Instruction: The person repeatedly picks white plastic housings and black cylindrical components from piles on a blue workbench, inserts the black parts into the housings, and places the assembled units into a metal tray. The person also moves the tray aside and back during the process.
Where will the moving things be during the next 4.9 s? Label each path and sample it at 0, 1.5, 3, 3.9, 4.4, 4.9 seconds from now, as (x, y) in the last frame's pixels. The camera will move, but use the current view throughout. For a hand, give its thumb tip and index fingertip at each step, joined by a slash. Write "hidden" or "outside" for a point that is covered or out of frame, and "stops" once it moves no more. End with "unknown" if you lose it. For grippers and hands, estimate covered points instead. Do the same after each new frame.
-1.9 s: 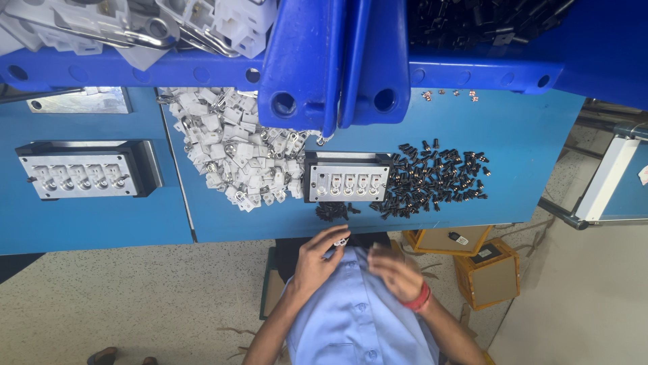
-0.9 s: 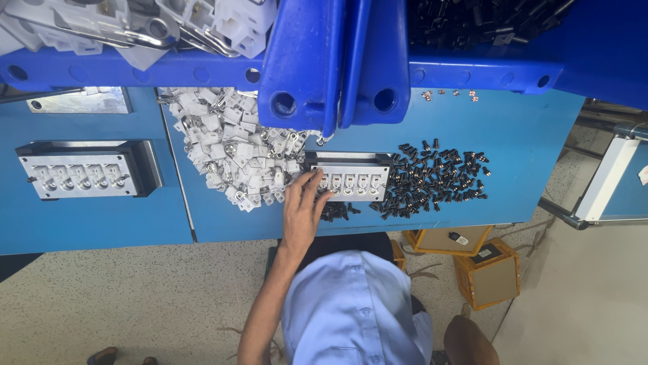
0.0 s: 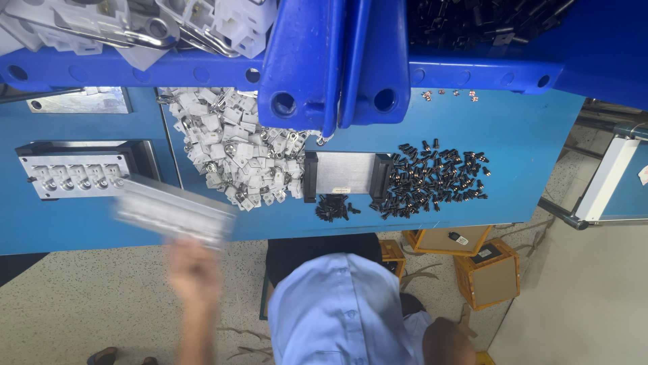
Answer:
five-slot metal tray: (174, 211) (12, 182) hidden hidden hidden hidden
five-slot metal tray: hidden hidden (306, 252) (346, 182) stops
thin black tool: hidden (385, 221) (360, 232) (365, 230) (362, 227) (360, 262)
left hand: (186, 244)/(180, 232) (333, 219)/(344, 208) (305, 270)/(305, 230) (302, 183)/(296, 161) (287, 192)/(297, 174) (334, 239)/(330, 234)
right hand: (357, 341)/(364, 335) (372, 216)/(381, 210) (354, 230)/(357, 224) (353, 229)/(355, 220) (352, 226)/(361, 222) (347, 262)/(350, 252)

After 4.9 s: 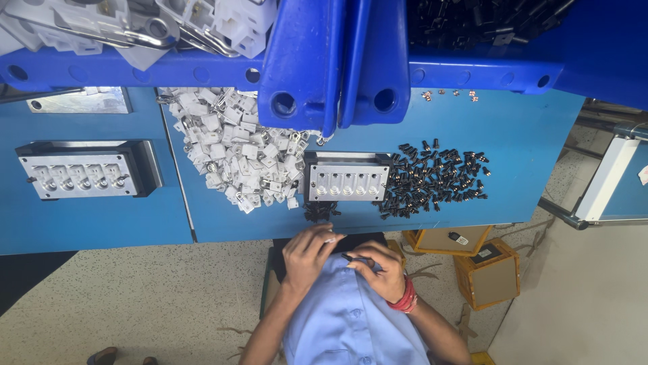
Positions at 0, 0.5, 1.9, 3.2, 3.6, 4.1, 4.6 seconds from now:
thin black tool: (362, 263) (365, 251) (399, 244) (365, 259) (355, 274) (353, 264) (397, 259)
white plastic housing: (332, 238) hidden (322, 184) stops
white plastic housing: hidden hidden hidden (342, 253) (330, 245) (334, 247) (335, 186)
left hand: (337, 239)/(332, 234) (341, 255)/(347, 241) (320, 199)/(314, 179) (344, 258)/(344, 242) (332, 249)/(336, 233) (333, 253)/(342, 237) (340, 195)/(334, 177)
right hand: (349, 263)/(352, 252) (343, 254)/(352, 247) (397, 246)/(397, 239) (347, 257)/(352, 248) (361, 287)/(358, 281) (357, 284)/(354, 275) (387, 263)/(390, 259)

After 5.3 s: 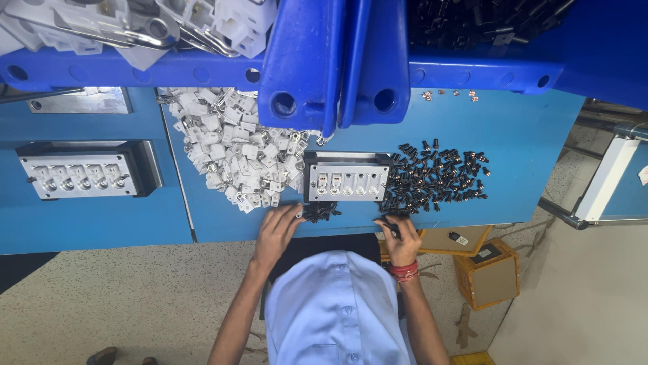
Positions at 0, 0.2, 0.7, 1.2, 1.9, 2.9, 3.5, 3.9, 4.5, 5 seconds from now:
thin black tool: (391, 226) (389, 233) (372, 258) (348, 266) (384, 254) (386, 225) (376, 255) (374, 256) (349, 260) (362, 267)
white plastic housing: (300, 213) (304, 230) (350, 255) (332, 245) (350, 186) stops
white plastic housing: hidden hidden hidden hidden hidden (307, 228) (354, 248) (345, 251) (332, 244) (334, 241)
left hand: (303, 223)/(298, 207) (310, 236)/(302, 222) (347, 257)/(351, 243) (333, 250)/(338, 233) (355, 195)/(349, 176) (315, 236)/(312, 225) (351, 251)/(357, 232) (349, 256)/(352, 240) (335, 251)/(341, 234) (340, 251)/(341, 230)
right hand: (380, 222)/(389, 215) (378, 230)/(382, 222) (354, 255)/(357, 247) (352, 290)/(353, 281) (379, 273)/(382, 267) (373, 222)/(376, 216) (360, 257)/(365, 247) (357, 252)/(358, 246) (359, 282)/(353, 274) (359, 271)/(357, 261)

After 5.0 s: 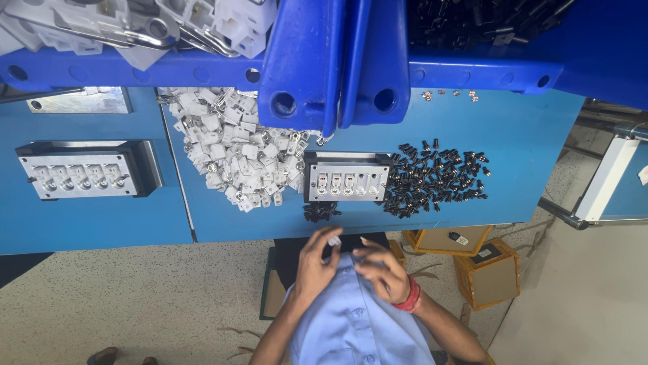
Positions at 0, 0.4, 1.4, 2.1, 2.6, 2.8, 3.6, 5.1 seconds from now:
five-slot metal tray: (348, 182) (348, 182) (348, 182) (348, 182) (348, 182) (348, 182) (253, 234) (14, 181)
thin black tool: (362, 266) hidden hidden hidden hidden hidden hidden (492, 109)
white plastic housing: (334, 240) (367, 205) (362, 183) (362, 183) (362, 183) (362, 183) hidden hidden
white plastic housing: hidden hidden (345, 234) (337, 242) (345, 243) (376, 250) hidden hidden
left hand: (340, 250)/(342, 229) (286, 222)/(290, 204) (346, 240)/(345, 228) (339, 247)/(344, 231) (349, 251)/(353, 230) (373, 274)/(369, 232) (238, 238)/(233, 227) (335, 218)/(335, 202)
right hand: (359, 270)/(357, 260) (360, 214)/(369, 198) (370, 228)/(374, 222) (365, 260)/(363, 253) (367, 279)/(367, 270) (365, 257)/(379, 237) (396, 234)/(412, 212) (495, 115)/(498, 109)

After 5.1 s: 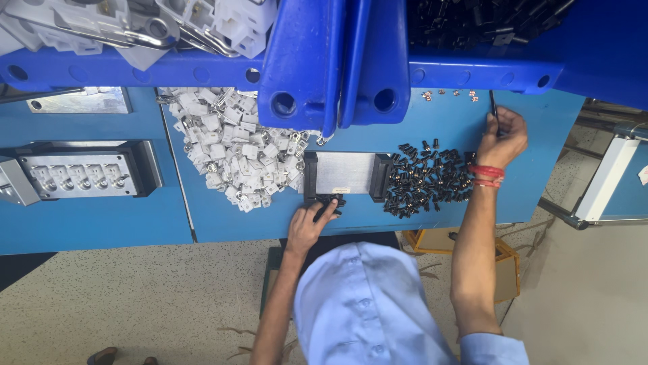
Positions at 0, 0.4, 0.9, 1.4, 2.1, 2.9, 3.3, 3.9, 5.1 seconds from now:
thin black tool: (494, 109) (452, 104) (409, 156) (423, 167) hidden hidden hidden (361, 262) (376, 253)
left hand: (336, 219)/(336, 203) (313, 211)/(315, 205) (302, 223)/(315, 217) (318, 230)/(321, 223) (344, 247)/(339, 252) (341, 231)/(333, 224) (317, 242)/(328, 243) (346, 274)/(341, 256) (349, 253)/(352, 250)
right hand: (497, 116)/(500, 109) (447, 111)/(454, 100) (397, 157)/(396, 145) (408, 164)/(412, 159) (346, 258)/(346, 245) (382, 119)/(384, 108) (363, 185)/(358, 176) (345, 274)/(344, 262) (357, 256)/(357, 251)

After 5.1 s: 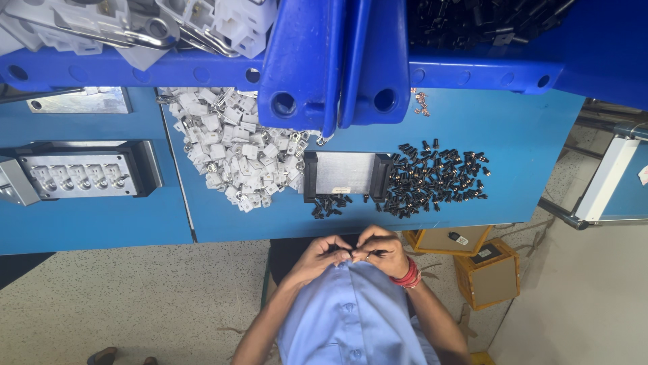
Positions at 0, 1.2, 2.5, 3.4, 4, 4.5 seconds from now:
thin black tool: (375, 253) hidden (447, 120) (356, 271) (403, 211) hidden
left hand: (348, 253)/(351, 251) (328, 240)/(327, 235) (339, 236)/(345, 230) (349, 253)/(348, 235) (341, 237)/(346, 230) (335, 236)/(335, 229)
right hand: (356, 256)/(356, 252) (378, 151)/(379, 145) (433, 117)/(438, 113) (355, 259)/(354, 247) (389, 202)/(395, 196) (465, 43)/(461, 42)

